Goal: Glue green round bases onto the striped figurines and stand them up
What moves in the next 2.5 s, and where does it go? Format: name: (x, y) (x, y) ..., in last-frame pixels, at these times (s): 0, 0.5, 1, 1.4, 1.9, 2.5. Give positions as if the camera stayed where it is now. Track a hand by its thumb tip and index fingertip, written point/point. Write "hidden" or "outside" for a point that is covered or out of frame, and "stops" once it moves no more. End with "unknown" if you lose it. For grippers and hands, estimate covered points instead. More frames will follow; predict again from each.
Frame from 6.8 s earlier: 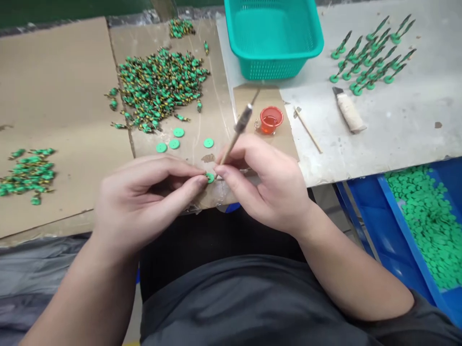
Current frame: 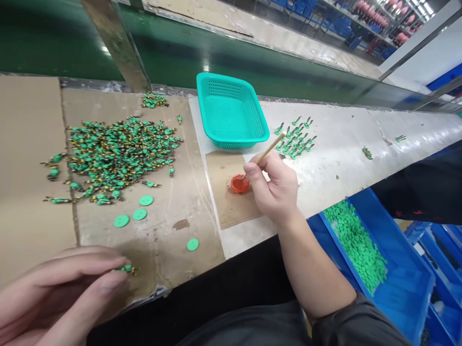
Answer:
thin wooden glue applicator: (263, 156) (263, 156) (264, 203) (261, 205) (266, 198) (243, 226)
right hand: (247, 164)/(252, 180) (245, 164)/(252, 182) (232, 216)/(235, 225) (228, 219)/(232, 224) (228, 216)/(230, 217) (190, 249)/(194, 261)

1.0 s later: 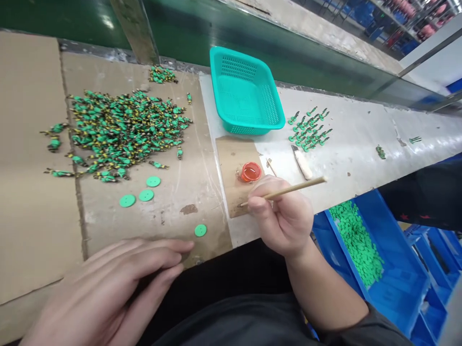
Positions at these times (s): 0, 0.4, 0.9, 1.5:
thin wooden glue applicator: (283, 191) (278, 193) (284, 186) (260, 213)
right hand: (247, 202)/(249, 212) (241, 205)/(244, 211) (239, 203)/(241, 204) (200, 233)/(205, 247)

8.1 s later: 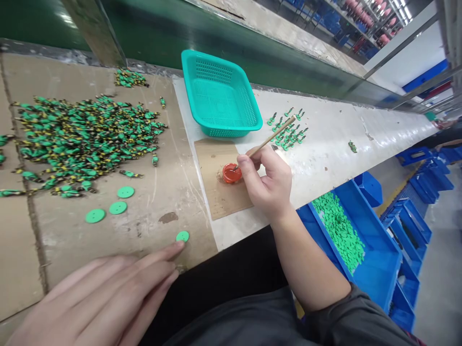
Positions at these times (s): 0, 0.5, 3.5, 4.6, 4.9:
thin wooden glue applicator: (264, 143) (284, 150) (289, 159) (233, 206) (235, 205)
right hand: (241, 156)/(250, 175) (247, 165)/(248, 178) (248, 169)/(246, 178) (184, 237)/(194, 249) (184, 237)/(196, 248)

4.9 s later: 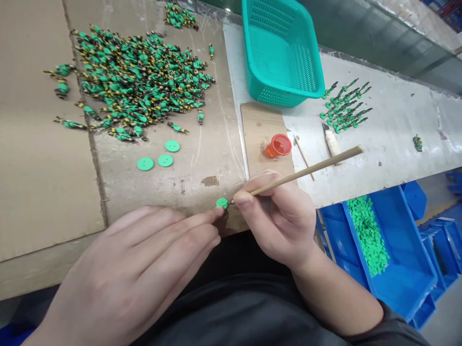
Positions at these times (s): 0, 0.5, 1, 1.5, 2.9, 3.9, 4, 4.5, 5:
thin wooden glue applicator: (296, 176) (331, 175) (327, 223) (344, 169) (296, 166) (280, 155) (271, 146) (269, 141) (248, 146)
green striped figurine: hidden hidden (191, 214) (215, 203) (221, 200) (223, 202) (221, 202) (221, 200) hidden
left hand: (200, 240)/(215, 235) (196, 241)/(212, 236) (168, 222)/(169, 214) (203, 203)/(211, 206) (216, 200)/(219, 203) (216, 207)/(218, 210) (214, 205)/(216, 208) (213, 204)/(216, 203) (208, 202)/(203, 193)
right hand: (233, 199)/(242, 214) (270, 190)/(265, 186) (282, 209)/(272, 206) (321, 198)/(343, 164) (272, 198)/(275, 211) (256, 207)/(252, 206) (250, 193)/(247, 200) (247, 191)/(252, 208) (244, 194)/(239, 209)

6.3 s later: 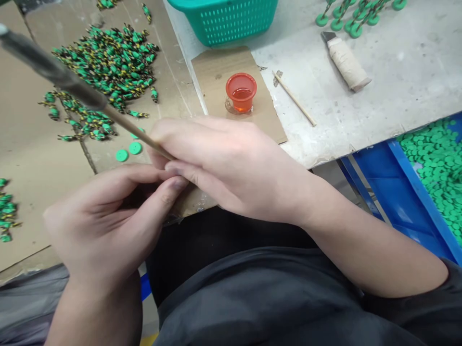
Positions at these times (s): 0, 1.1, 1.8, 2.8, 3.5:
thin wooden glue applicator: (101, 104) (176, 92) (91, 122) (277, 130) (277, 148)
green striped figurine: hidden (191, 176) hidden (104, 209) hidden
green round base: (194, 177) (194, 177) hidden (136, 218) hidden
left hand: (179, 183)/(173, 178) (181, 180)/(182, 177) (178, 180)/(181, 181) (63, 198)/(103, 206) unknown
right hand: (170, 166)/(152, 181) (177, 164)/(174, 189) (171, 171)/(161, 188) (237, 153)/(245, 165) (250, 167)/(245, 172)

